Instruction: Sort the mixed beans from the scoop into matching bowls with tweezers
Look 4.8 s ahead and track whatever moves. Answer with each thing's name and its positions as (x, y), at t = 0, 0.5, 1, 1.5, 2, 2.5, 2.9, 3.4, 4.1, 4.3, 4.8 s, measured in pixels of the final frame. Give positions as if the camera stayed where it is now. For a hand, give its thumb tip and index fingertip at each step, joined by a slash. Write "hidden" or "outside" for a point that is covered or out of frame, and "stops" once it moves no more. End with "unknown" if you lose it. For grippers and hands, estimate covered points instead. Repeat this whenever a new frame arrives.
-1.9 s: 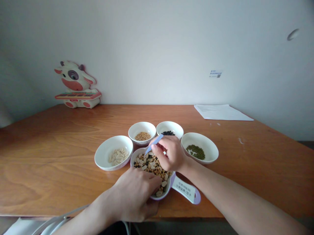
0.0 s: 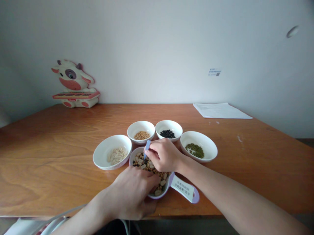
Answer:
light purple tweezers: (147, 149) (147, 149) (149, 146) (150, 147) (149, 147) (149, 148) (148, 147) (148, 147) (148, 147) (149, 146) (151, 144)
right hand: (147, 152)/(154, 159) (146, 152)/(153, 159) (149, 149)/(154, 155) (150, 149)/(156, 155) (149, 149)/(155, 155) (149, 149)/(155, 154) (149, 148)/(154, 154) (149, 149)/(154, 155) (148, 149)/(153, 155) (149, 147)/(154, 155) (151, 145)/(156, 153)

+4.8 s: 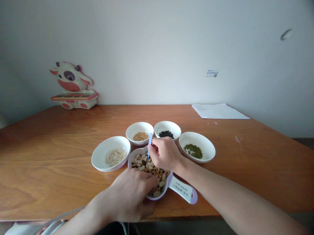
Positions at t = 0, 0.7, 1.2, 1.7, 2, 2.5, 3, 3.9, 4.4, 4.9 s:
right hand: (150, 146)/(155, 154) (150, 148)/(155, 154) (150, 148)/(155, 154) (150, 148)/(155, 154) (150, 149)/(155, 154) (150, 147)/(156, 155) (152, 147)/(157, 154) (151, 147)/(156, 154) (151, 147)/(157, 155) (153, 142)/(163, 150)

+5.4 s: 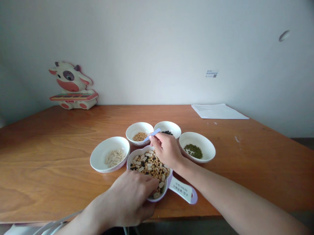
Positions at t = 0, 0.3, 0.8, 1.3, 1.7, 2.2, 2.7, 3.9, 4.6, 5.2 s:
light purple tweezers: (152, 135) (155, 137) (152, 145) (151, 145) (150, 145) (150, 145) (151, 143) (170, 123) (153, 129) (154, 129)
right hand: (152, 137)/(154, 146) (154, 140)/(155, 148) (152, 148)/(158, 154) (151, 147)/(155, 154) (151, 147)/(156, 154) (150, 146)/(155, 154) (151, 145)/(158, 152) (170, 123)/(175, 132) (153, 130)/(155, 139) (153, 131)/(154, 139)

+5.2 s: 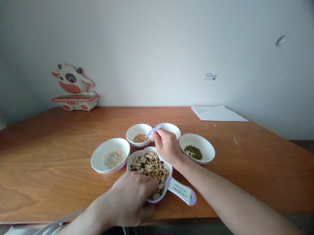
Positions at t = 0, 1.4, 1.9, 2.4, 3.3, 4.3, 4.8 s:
light purple tweezers: (154, 131) (148, 149) (147, 150) (146, 150) (157, 131) (150, 146) (150, 147)
right hand: (153, 132)/(154, 141) (149, 152)/(156, 157) (148, 153)/(155, 158) (148, 153)/(155, 157) (156, 132)/(155, 139) (150, 149)/(157, 154) (150, 150)/(155, 155)

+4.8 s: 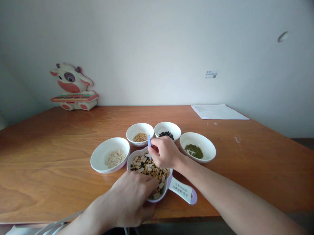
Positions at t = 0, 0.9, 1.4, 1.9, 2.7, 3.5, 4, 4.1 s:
light purple tweezers: (150, 146) (156, 132) (154, 132) (144, 152) (147, 150) stops
right hand: (150, 149)/(156, 154) (156, 132)/(158, 141) (153, 134)/(154, 141) (144, 155)/(147, 161) (147, 155)/(153, 159) stops

